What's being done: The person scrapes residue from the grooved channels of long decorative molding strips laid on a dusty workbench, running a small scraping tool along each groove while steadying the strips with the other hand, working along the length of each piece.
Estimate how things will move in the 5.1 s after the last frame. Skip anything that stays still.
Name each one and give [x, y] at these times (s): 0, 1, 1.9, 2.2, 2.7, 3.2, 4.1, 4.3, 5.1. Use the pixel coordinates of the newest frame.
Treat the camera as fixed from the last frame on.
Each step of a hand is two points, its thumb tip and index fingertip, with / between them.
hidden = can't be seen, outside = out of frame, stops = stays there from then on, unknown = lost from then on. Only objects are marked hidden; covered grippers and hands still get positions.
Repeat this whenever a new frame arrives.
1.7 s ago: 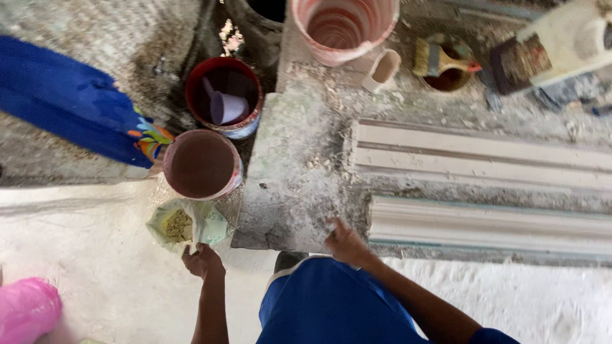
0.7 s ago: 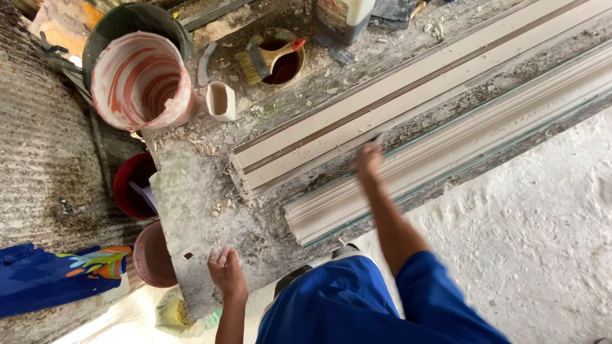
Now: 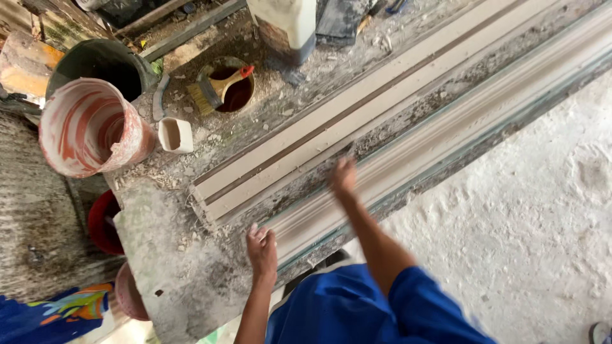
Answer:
small metal scraper: [348, 156] [457, 89] [550, 18] [552, 13] outside outside outside outside outside
left hand: [270, 233]/[255, 224] [369, 167]/[349, 159] [406, 154]/[381, 154] [443, 156]/[418, 154] [500, 83]/[475, 82] [557, 23]/[530, 24] outside outside [594, 17]/[575, 19]
right hand: [337, 150]/[341, 151] [454, 73]/[448, 82] [547, 6]/[539, 18] [555, 0]/[549, 8] outside outside outside outside outside

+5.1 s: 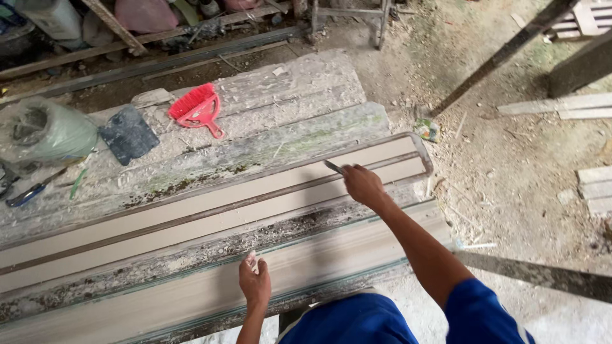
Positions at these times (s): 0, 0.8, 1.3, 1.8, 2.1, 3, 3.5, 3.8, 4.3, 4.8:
small metal scraper: [337, 169] [436, 110] [364, 132] [271, 151] [201, 168] [251, 160] [346, 136] [286, 146] [134, 186] [35, 211]
left hand: [262, 260]/[253, 252] [303, 229]/[292, 224] [278, 237]/[266, 231] [221, 256]/[212, 250] [152, 285]/[145, 279] [174, 271]/[166, 264] [240, 237]/[229, 231] [212, 247]/[203, 241] [95, 310]/[90, 302] outside
right hand: [345, 177]/[344, 172] [431, 116]/[440, 116] [363, 135]/[350, 135] [272, 158]/[264, 155] [197, 174]/[196, 175] [255, 160]/[259, 159] [341, 140]/[333, 136] [285, 150]/[273, 149] [135, 187]/[133, 186] [35, 210]/[31, 212]

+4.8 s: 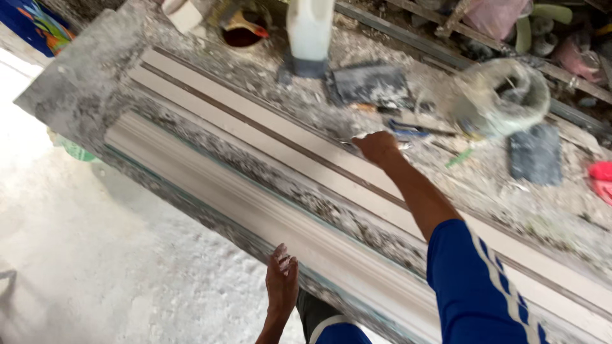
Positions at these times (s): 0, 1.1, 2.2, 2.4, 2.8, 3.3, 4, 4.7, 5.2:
small metal scraper: [361, 143] [303, 120] [344, 145] [359, 154] [248, 101] [231, 88] [201, 65] [228, 88] [227, 107]
left hand: [294, 258]/[282, 245] [237, 145]/[231, 130] [234, 113]/[230, 92] [232, 113]/[227, 98] [215, 133]/[207, 108] [204, 138]/[200, 120] [193, 130]/[200, 119] [199, 136]/[196, 118] [213, 119]/[215, 107]
right hand: [367, 145]/[353, 140] [304, 124]/[301, 121] [350, 152]/[346, 146] [358, 155]/[355, 149] [245, 106]/[243, 101] [231, 92]/[226, 83] [196, 70]/[199, 65] [225, 89]/[232, 86] [222, 116]/[242, 121]

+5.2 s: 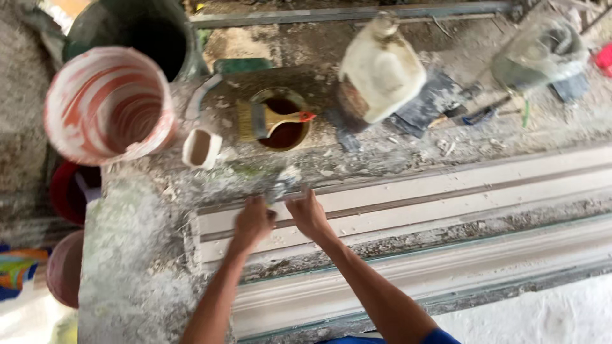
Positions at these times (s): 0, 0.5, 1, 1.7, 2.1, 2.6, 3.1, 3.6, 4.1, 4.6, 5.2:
small metal scraper: [275, 191] [280, 188] [261, 186] [307, 183] [340, 178] [412, 166] [413, 167] [404, 169] [491, 152] [465, 159] [565, 142]
left hand: [273, 212]/[264, 199] [254, 192]/[268, 183] [244, 191]/[257, 181] [294, 189]/[301, 182] [332, 179]/[334, 173] [394, 166]/[400, 161] [399, 168]/[403, 163] [393, 171]/[397, 163] [475, 157]/[477, 150] [454, 162]/[460, 155] [552, 145]/[555, 139]
right hand: [290, 204]/[304, 193] [365, 293]/[368, 279] [369, 292]/[369, 282] [382, 295]/[384, 286] [391, 299]/[392, 289] [428, 272]/[426, 263] [453, 273]/[450, 264] [456, 274]/[451, 267] [513, 248]/[507, 241] [538, 256]/[532, 248] [594, 244]/[584, 238]

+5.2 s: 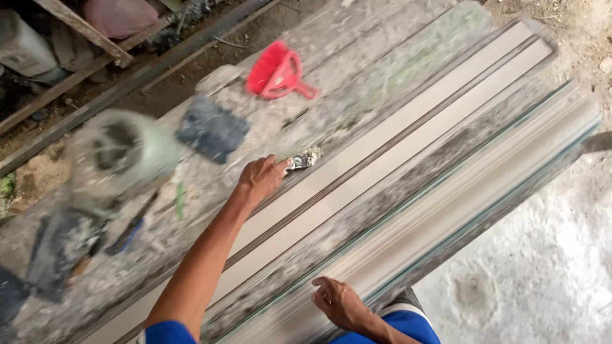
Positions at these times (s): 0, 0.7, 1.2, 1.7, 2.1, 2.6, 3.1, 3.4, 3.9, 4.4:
small metal scraper: [296, 162] [422, 75] [455, 33] [417, 56] [440, 15] [469, 85] [472, 149] [433, 158] [519, 112] [584, 36]
left hand: [281, 175]/[286, 164] [413, 84]/[414, 76] [452, 33]/[442, 40] [414, 49]/[405, 63] [440, 22]/[428, 28] [472, 92]/[458, 86] [441, 185]/[433, 162] [400, 218]/[387, 199] [440, 193]/[406, 178] [436, 187]/[399, 177]
right hand: [314, 296]/[315, 284] [417, 238]/[414, 234] [421, 226]/[416, 225] [431, 217]/[426, 216] [438, 221]/[434, 219] [472, 169]/[455, 172] [461, 154]/[453, 158] [427, 159]/[425, 158] [515, 117]/[504, 116] [577, 39]/[567, 40]

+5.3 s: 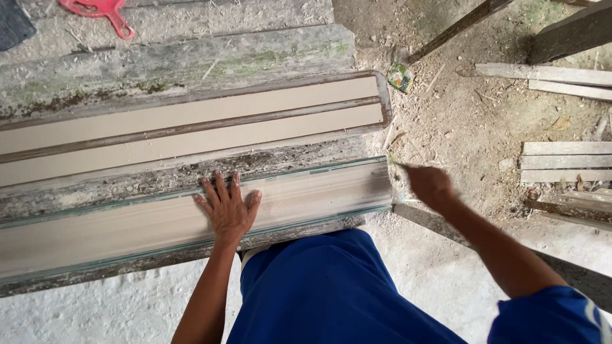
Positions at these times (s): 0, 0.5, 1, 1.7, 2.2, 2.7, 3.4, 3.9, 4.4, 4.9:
small metal scraper: [405, 168] [381, 170] [371, 183] [349, 172] [360, 164] [415, 169] [378, 171] [377, 168] [379, 166] [294, 178]
left hand: [258, 194]/[235, 174] [258, 194]/[234, 172] [265, 205]/[242, 179] [266, 218]/[247, 183] [271, 220]/[251, 182] [273, 220]/[254, 183] [271, 216]/[252, 184] [271, 213]/[251, 182] [271, 213]/[251, 180] [269, 210]/[247, 177]
right hand: [416, 177]/[407, 163] [391, 179]/[379, 161] [378, 172]/[371, 170] [374, 152]/[365, 153] [382, 151]/[369, 150] [424, 149]/[416, 145] [382, 178]/[374, 164] [378, 172]/[373, 165] [383, 170]/[378, 161] [292, 186]/[291, 180]

